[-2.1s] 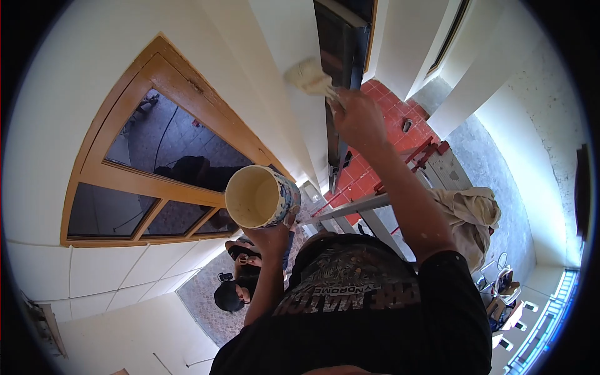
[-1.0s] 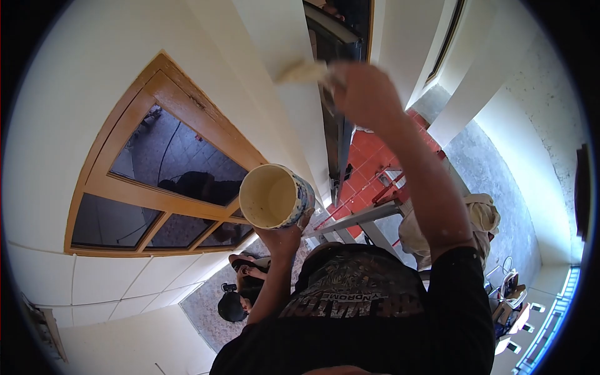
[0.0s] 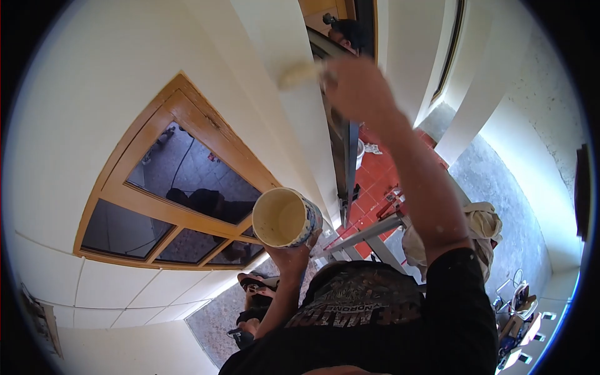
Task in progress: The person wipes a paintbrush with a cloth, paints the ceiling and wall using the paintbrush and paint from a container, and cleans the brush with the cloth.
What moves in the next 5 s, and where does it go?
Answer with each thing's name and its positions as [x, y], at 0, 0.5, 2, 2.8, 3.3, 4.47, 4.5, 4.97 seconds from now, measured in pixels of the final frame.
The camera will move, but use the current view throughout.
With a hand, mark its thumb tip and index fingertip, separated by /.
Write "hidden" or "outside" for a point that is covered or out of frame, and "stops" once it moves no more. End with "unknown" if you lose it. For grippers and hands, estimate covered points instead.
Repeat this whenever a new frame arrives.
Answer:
wide paint-covered paintbrush: [311, 71] [289, 37] outside hidden hidden hidden hidden hidden
blue and white paint container: [286, 218] [280, 223] [292, 198] [282, 211] [265, 222] [271, 219] stops
left hand: [318, 231]/[273, 213] [314, 231]/[260, 219] [316, 209]/[263, 191] [311, 222]/[254, 202] [296, 228]/[242, 219] [304, 223]/[243, 213] stops
right hand: [328, 76]/[331, 76] [313, 61]/[315, 54] outside unknown

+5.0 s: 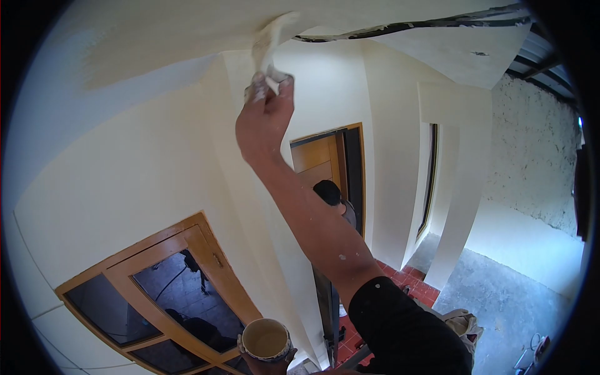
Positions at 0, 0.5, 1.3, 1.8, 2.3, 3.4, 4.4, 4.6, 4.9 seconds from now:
wide paint-covered paintbrush: [264, 52] [261, 56] [256, 51] [193, 58] [220, 61] [104, 117] [144, 83] [240, 68] [245, 197]
blue and white paint container: [265, 342] hidden hidden hidden hidden [247, 364] [250, 371] [250, 370] [270, 360]
right hand: [262, 77]/[265, 72] [257, 83]/[258, 80] [255, 83]/[258, 78] [209, 104]/[212, 95] [211, 85]/[214, 81] [132, 137]/[134, 129] [169, 113]/[169, 103] [242, 117]/[247, 108] [287, 226]/[287, 197]

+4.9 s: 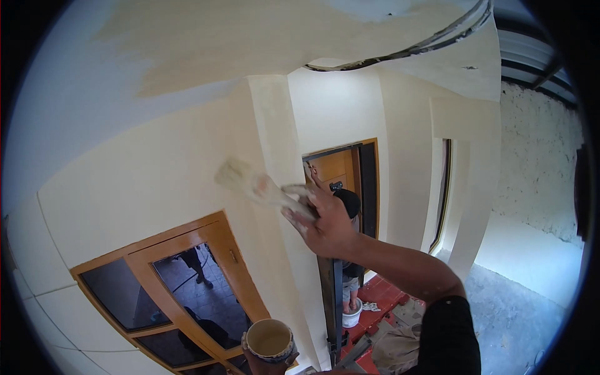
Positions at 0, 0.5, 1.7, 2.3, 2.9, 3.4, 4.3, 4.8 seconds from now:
wide paint-covered paintbrush: [259, 187] [428, 258] [459, 305] [471, 303] [376, 291] [335, 305] [334, 307] [340, 309]
blue and white paint container: [269, 342] [313, 311] [332, 313] [301, 327] [321, 315] [326, 305] [323, 305] [328, 309]
left hand: [295, 352]/[246, 335] [336, 330]/[295, 300] [354, 330]/[311, 301] [328, 341]/[278, 317] [335, 329]/[304, 302] [339, 320]/[307, 289] [335, 318]/[305, 292] [340, 321]/[313, 298]
right hand: [288, 211]/[290, 189] [431, 285]/[435, 274] [459, 330]/[451, 326] [456, 338]/[465, 323] [400, 303]/[402, 284] [356, 313]/[357, 307] [348, 316]/[350, 309] [353, 322]/[353, 314]

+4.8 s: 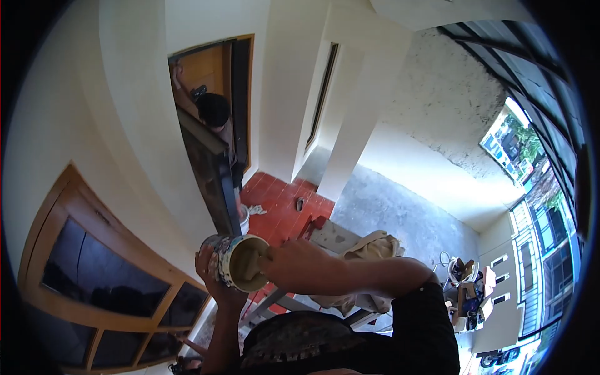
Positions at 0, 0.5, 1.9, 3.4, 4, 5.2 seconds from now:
wide paint-covered paintbrush: [255, 262] [251, 267] [235, 280] [222, 283] [226, 288] [315, 263]
blue and white paint container: [238, 262] [234, 264] [215, 281] [203, 289] [208, 290] [272, 264]
left hand: [257, 271]/[215, 256] [255, 272]/[212, 257] [232, 285]/[200, 280] [225, 290]/[173, 291] [228, 290]/[184, 295] [293, 277]/[260, 250]
right hand: [278, 275]/[273, 264] [270, 276]/[265, 264] [244, 286]/[240, 274] [259, 285]/[253, 277] [252, 291]/[242, 279] [326, 265]/[320, 253]

